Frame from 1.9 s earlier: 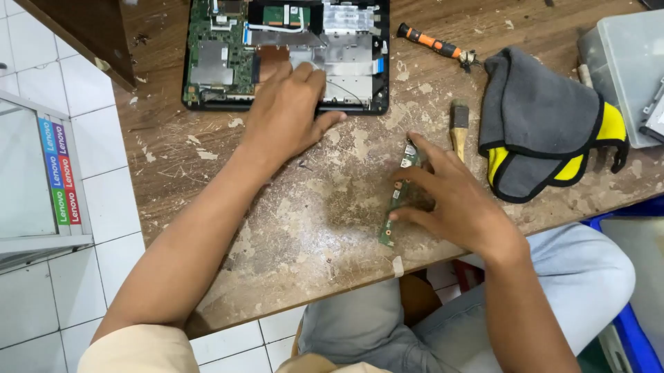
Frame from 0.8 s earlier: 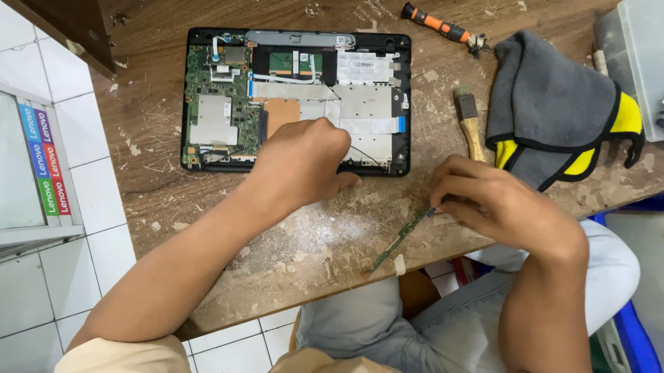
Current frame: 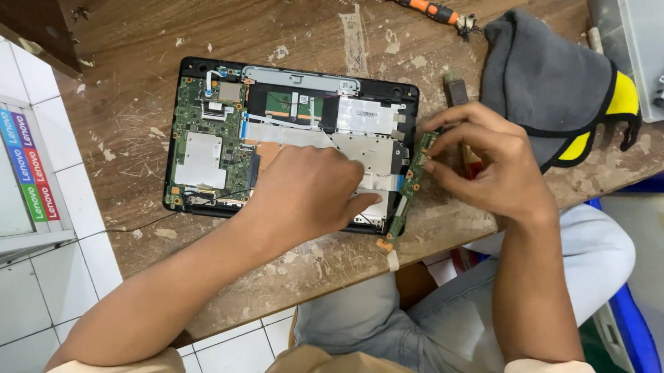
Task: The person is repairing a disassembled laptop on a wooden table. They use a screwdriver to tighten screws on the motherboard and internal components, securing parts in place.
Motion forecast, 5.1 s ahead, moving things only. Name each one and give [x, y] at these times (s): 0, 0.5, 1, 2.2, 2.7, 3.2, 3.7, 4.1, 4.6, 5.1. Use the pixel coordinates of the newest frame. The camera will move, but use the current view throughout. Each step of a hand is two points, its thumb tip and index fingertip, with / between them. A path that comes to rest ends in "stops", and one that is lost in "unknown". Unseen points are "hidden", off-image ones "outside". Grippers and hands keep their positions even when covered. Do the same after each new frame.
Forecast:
open black laptop chassis: [292, 146] [292, 147] [294, 146] [289, 138] [286, 128] stops
narrow green circuit board: [409, 189] [407, 182] [400, 161] [398, 142] [392, 127] [397, 135] stops
left hand: [376, 198]/[332, 195] [393, 201]/[397, 179] [386, 197]/[384, 180] [385, 179]/[393, 169] [383, 163]/[387, 145] [390, 168]/[392, 143] [390, 165]/[388, 145] [390, 166]/[387, 148] [393, 163]/[387, 142] [394, 166]/[398, 130]
right hand: [427, 162]/[432, 158] [424, 153]/[430, 141] [414, 139]/[421, 126] [410, 127]/[403, 94] [404, 109]/[393, 82] [406, 109]/[392, 86] [406, 112]/[395, 85] [405, 111]/[394, 80] [411, 108]/[401, 70] [406, 108]/[400, 78]

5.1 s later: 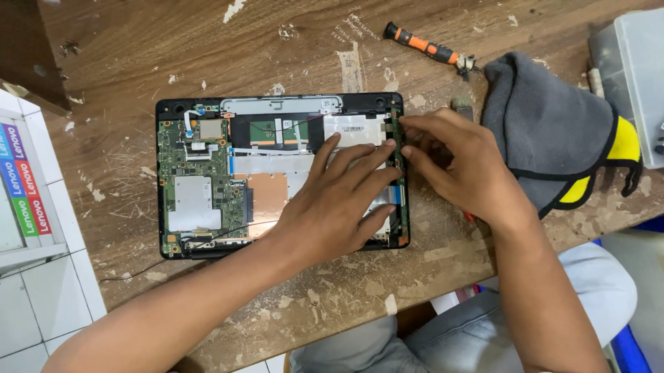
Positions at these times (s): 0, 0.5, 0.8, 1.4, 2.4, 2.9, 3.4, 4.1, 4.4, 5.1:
left hand: [393, 210]/[397, 174] [393, 210]/[396, 173] [393, 207]/[390, 175] [393, 209]/[401, 170] [394, 207]/[396, 168] [390, 203]/[393, 180] [393, 216]/[380, 184] [396, 219]/[385, 182] [394, 203]/[397, 188] [380, 209]/[394, 197]
right hand: [406, 151]/[399, 121] [409, 145]/[388, 123] [411, 143]/[390, 114] [405, 148]/[395, 108] [406, 149]/[393, 126] [401, 174]/[391, 134] [402, 196]/[386, 131] [404, 196]/[389, 131] [407, 195]/[390, 134] [409, 176]/[386, 159]

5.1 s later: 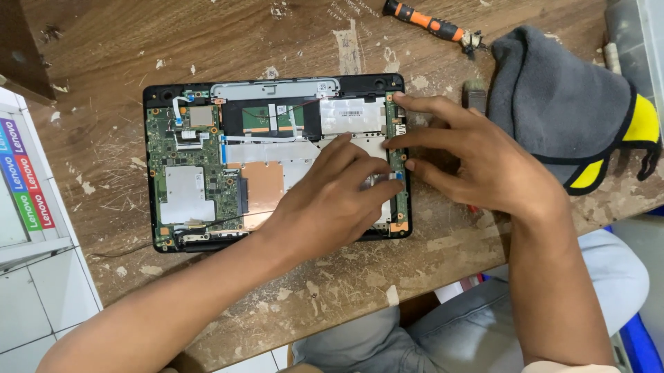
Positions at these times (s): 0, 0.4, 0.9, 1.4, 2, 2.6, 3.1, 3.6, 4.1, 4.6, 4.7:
left hand: [382, 198]/[395, 185] [382, 198]/[395, 184] [382, 199]/[395, 181] [393, 193]/[395, 182] [389, 193]/[394, 184] [391, 191]/[398, 177] [394, 192]/[396, 189] [386, 204]/[395, 191] [371, 217]/[390, 197] [355, 224]/[391, 192] [354, 223]/[391, 191]

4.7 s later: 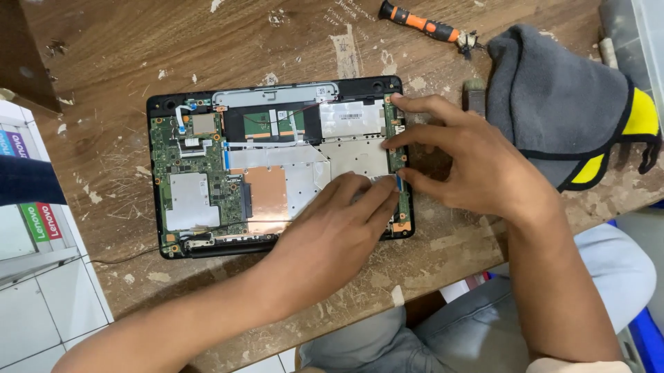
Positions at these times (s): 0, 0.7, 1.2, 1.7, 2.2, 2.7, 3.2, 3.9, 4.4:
orange and black screwdriver: [427, 26] [427, 26] [425, 41] [485, 131] [472, 182] [477, 185] [484, 192] [485, 199] [488, 195]
left hand: [355, 225]/[391, 192] [364, 214]/[396, 191] [347, 218]/[398, 193] [399, 212]/[398, 187] [404, 216]/[409, 198] [401, 213]/[413, 200] [409, 211]/[419, 201] [406, 213]/[421, 200] [417, 217]/[418, 209]
right hand: [408, 172]/[387, 150] [405, 165]/[388, 123] [439, 74]/[450, 32] [450, 157]/[461, 130] [444, 201]/[467, 172] [446, 201]/[469, 177] [441, 203]/[472, 186] [448, 210]/[479, 188] [446, 205]/[480, 188]

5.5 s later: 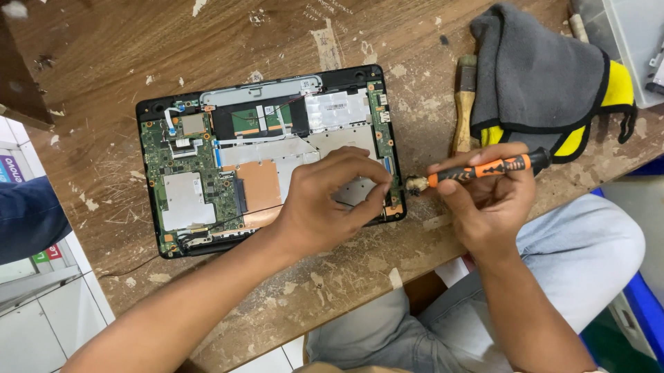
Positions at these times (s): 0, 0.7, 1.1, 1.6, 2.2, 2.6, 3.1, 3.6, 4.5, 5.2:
orange and black screwdriver: [477, 171] [482, 180] [480, 183] [486, 172] [455, 181] [425, 197] [423, 193] [417, 193] [414, 202] [422, 194]
left hand: [385, 184]/[388, 181] [393, 194]/[393, 177] [393, 197]/[390, 188] [379, 193]/[395, 186] [375, 198]/[390, 186] [373, 200]/[386, 188] [375, 204]/[393, 186] [374, 206]/[395, 187] [370, 200]/[391, 186] [372, 201]/[390, 188]
right hand: [443, 182]/[477, 166] [446, 186]/[485, 170] [437, 189]/[479, 175] [447, 179]/[548, 116] [418, 194]/[488, 158] [422, 213]/[445, 185] [396, 216]/[442, 184] [401, 208]/[432, 184] [410, 214]/[428, 194] [411, 217]/[437, 183]

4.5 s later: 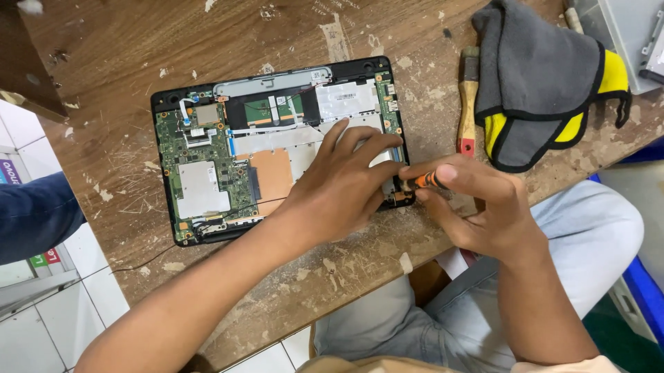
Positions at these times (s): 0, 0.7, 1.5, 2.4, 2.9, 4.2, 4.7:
right hand: [421, 195]/[442, 169] [421, 198]/[451, 157] [420, 194]/[460, 156] [412, 188]/[461, 159] [418, 196]/[453, 157] [416, 196]/[452, 161] [422, 199]/[458, 162]

